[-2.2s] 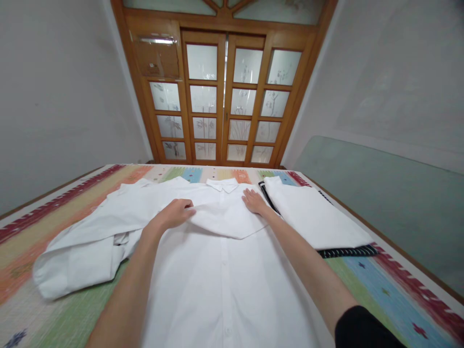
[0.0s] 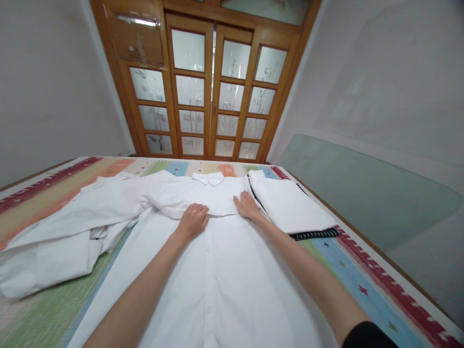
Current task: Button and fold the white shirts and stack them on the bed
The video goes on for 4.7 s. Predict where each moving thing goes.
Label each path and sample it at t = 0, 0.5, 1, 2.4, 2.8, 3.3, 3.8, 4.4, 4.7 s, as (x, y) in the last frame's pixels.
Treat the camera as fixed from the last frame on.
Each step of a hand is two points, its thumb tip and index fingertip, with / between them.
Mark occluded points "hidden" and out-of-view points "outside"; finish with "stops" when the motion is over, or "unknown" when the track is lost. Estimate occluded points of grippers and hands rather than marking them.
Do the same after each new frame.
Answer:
left hand: (205, 216)/(209, 214) (171, 204)/(178, 192) (121, 188)/(138, 188) (143, 198)/(142, 193) (144, 195)/(138, 190) (149, 201)/(139, 185) (167, 200)/(169, 195) (183, 208)/(179, 199) (182, 208)/(179, 200)
right hand: (234, 198)/(241, 193) (236, 199)/(242, 193) (236, 199)/(242, 193) (239, 177)/(238, 178) (240, 171)/(242, 174) (246, 170)/(246, 173) unknown

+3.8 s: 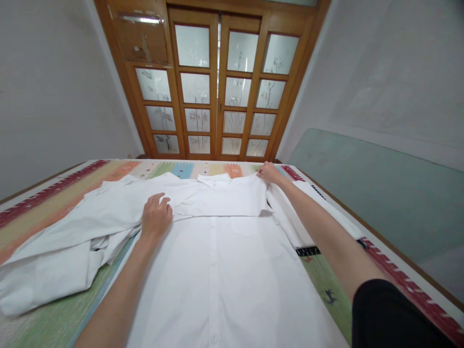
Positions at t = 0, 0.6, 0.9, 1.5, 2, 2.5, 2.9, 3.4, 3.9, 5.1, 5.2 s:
left hand: (170, 206)/(173, 201) (187, 214)/(184, 203) stops

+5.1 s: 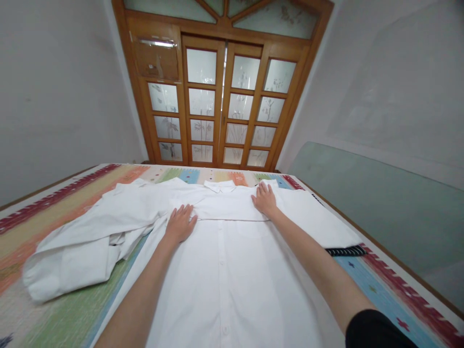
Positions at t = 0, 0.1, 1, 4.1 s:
white long-sleeved button-up shirt: (222, 260) (223, 259) (222, 261) (201, 265)
right hand: (252, 196)/(257, 187) (252, 196)/(257, 187) (228, 206)/(232, 198) (253, 219)/(246, 198)

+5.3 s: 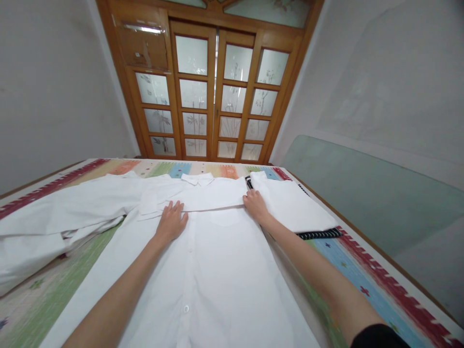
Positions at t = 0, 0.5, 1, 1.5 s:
right hand: (246, 201)/(245, 202) (235, 204)/(232, 201) (231, 196)/(236, 189) (234, 188)/(239, 184)

